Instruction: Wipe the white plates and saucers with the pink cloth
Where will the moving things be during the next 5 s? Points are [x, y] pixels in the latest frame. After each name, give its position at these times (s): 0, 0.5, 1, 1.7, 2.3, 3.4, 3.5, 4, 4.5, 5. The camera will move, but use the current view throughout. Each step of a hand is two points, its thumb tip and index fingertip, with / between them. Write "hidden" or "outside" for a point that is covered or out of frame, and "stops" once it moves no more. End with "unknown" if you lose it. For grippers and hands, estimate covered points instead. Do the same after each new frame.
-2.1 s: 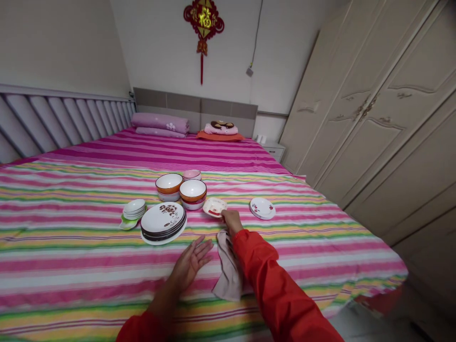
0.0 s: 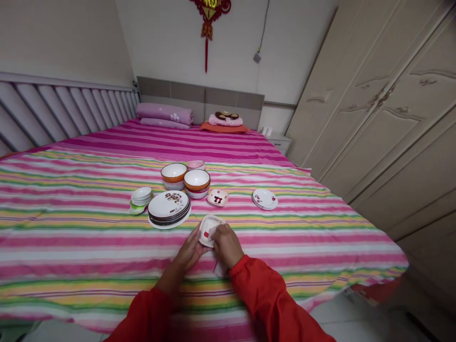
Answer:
pale pink cloth: [216, 243] [219, 236] [214, 229] [215, 232] [215, 246] [222, 254] [222, 254] [220, 249] [217, 240] [218, 251]
right hand: [216, 239]/[210, 242] [212, 227]/[208, 219] [210, 243]/[201, 239] [212, 244]/[206, 244] [214, 226]/[208, 216] [227, 241]/[217, 230] [227, 234]/[218, 223] [218, 230]/[212, 223] [213, 245]/[206, 242] [215, 241]/[212, 235]

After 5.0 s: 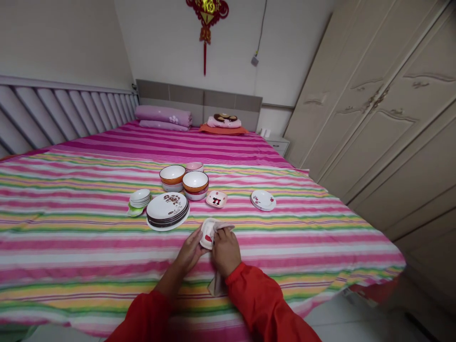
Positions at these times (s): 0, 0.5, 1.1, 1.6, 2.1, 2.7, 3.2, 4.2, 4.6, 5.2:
pale pink cloth: [217, 253] [214, 247] [217, 237] [213, 232] [212, 240] [214, 271] [213, 261] [218, 260] [216, 261] [219, 264]
right hand: [213, 243]/[210, 236] [206, 243]/[201, 235] [204, 251]/[207, 239] [206, 247]/[203, 232] [209, 247]/[206, 248] [213, 239]/[206, 227] [212, 225]/[208, 216] [212, 226]/[203, 220] [220, 230]/[216, 221] [220, 227]/[212, 217]

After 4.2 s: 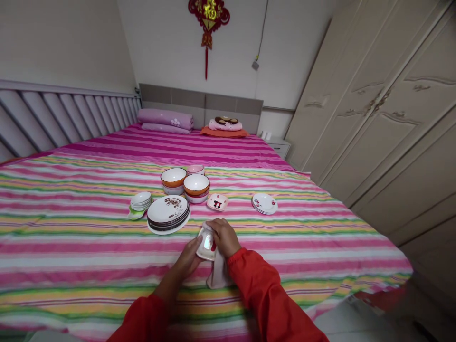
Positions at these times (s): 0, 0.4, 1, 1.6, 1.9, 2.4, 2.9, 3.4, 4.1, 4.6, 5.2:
small square white saucer with red-scarf bear design: [207, 244] [207, 241] [210, 241] [208, 238] [206, 237] [210, 232] [209, 239] [210, 237] [215, 232] [211, 237] [204, 239]
pale pink cloth: [219, 265] [217, 266] [220, 270] [216, 271] [213, 277] [208, 229] [215, 283] [213, 285] [220, 270] [220, 269] [211, 269]
left hand: [203, 235]/[210, 235] [203, 236]/[208, 233] [201, 234]/[209, 233] [203, 237]/[207, 230] [199, 234]/[204, 230] [199, 234]/[207, 232] [202, 236]/[208, 232] [201, 234]/[207, 233] [199, 235]/[206, 227] [204, 240]/[205, 229] [207, 245]/[208, 237]
right hand: [214, 230]/[204, 223] [221, 234]/[217, 225] [221, 231]/[213, 221] [222, 237]/[221, 227] [220, 244]/[216, 236] [201, 247]/[199, 232] [215, 255]/[208, 243] [205, 256]/[205, 241] [220, 234]/[218, 228] [224, 232]/[223, 230] [206, 234]/[203, 226]

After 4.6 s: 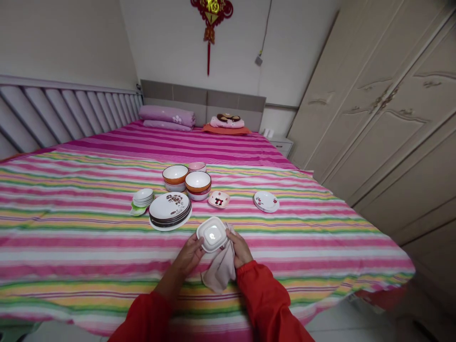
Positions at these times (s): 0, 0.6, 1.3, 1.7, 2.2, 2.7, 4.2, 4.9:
small square white saucer with red-scarf bear design: [212, 234] [206, 236] [204, 235] [209, 237] [209, 234] [214, 232] [208, 242] [209, 240]
pale pink cloth: [221, 265] [213, 265] [212, 264] [216, 265] [214, 262] [201, 242] [217, 261] [215, 269]
left hand: [205, 237]/[206, 226] [208, 242]/[210, 234] [209, 242]/[210, 234] [208, 240]/[210, 230] [205, 234]/[206, 225] [201, 229]/[206, 223] [203, 232]/[206, 230] [204, 233]/[206, 232]
right hand: [225, 229]/[224, 227] [207, 231]/[205, 223] [205, 228]/[200, 225] [219, 224]/[214, 221] [218, 252]/[219, 236] [201, 249]/[195, 234] [216, 244]/[212, 231] [213, 252]/[206, 243]

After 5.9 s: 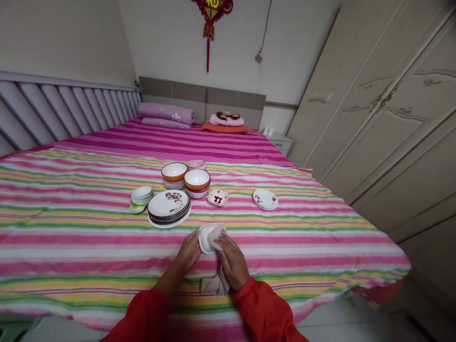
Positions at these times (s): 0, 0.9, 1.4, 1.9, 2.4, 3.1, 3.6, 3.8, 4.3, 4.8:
small square white saucer with red-scarf bear design: [207, 238] [204, 240] [209, 237] [210, 234] [215, 229] [206, 234] [209, 237] [210, 235] [213, 234] [218, 232]
pale pink cloth: [218, 268] [213, 265] [213, 270] [205, 262] [202, 264] [209, 260] [208, 264] [203, 266] [196, 258] [197, 258]
right hand: [220, 250]/[212, 240] [202, 231]/[197, 230] [221, 237]/[220, 225] [209, 264]/[205, 247] [198, 241]/[194, 228] [221, 229]/[215, 224] [219, 257]/[219, 240] [210, 268]/[210, 249] [198, 255]/[193, 241] [199, 235]/[196, 230]

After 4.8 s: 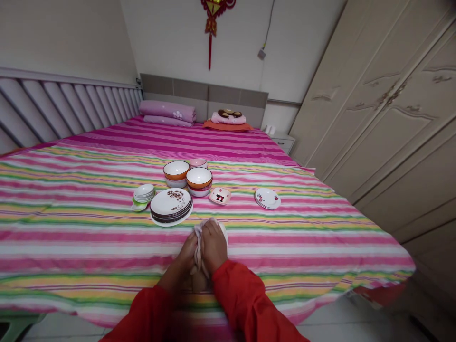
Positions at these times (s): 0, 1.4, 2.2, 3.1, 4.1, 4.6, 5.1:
small square white saucer with red-scarf bear design: [221, 231] [207, 233] [210, 237] [208, 233] [220, 227] stops
pale pink cloth: [199, 256] [208, 256] [214, 262] [207, 264] [219, 256] [224, 250] [210, 248]
right hand: [201, 233]/[198, 228] [217, 237]/[217, 224] [220, 250]/[217, 234] [213, 248]/[208, 224] [228, 220]/[226, 222] [242, 213]/[237, 213] [208, 243]/[205, 229]

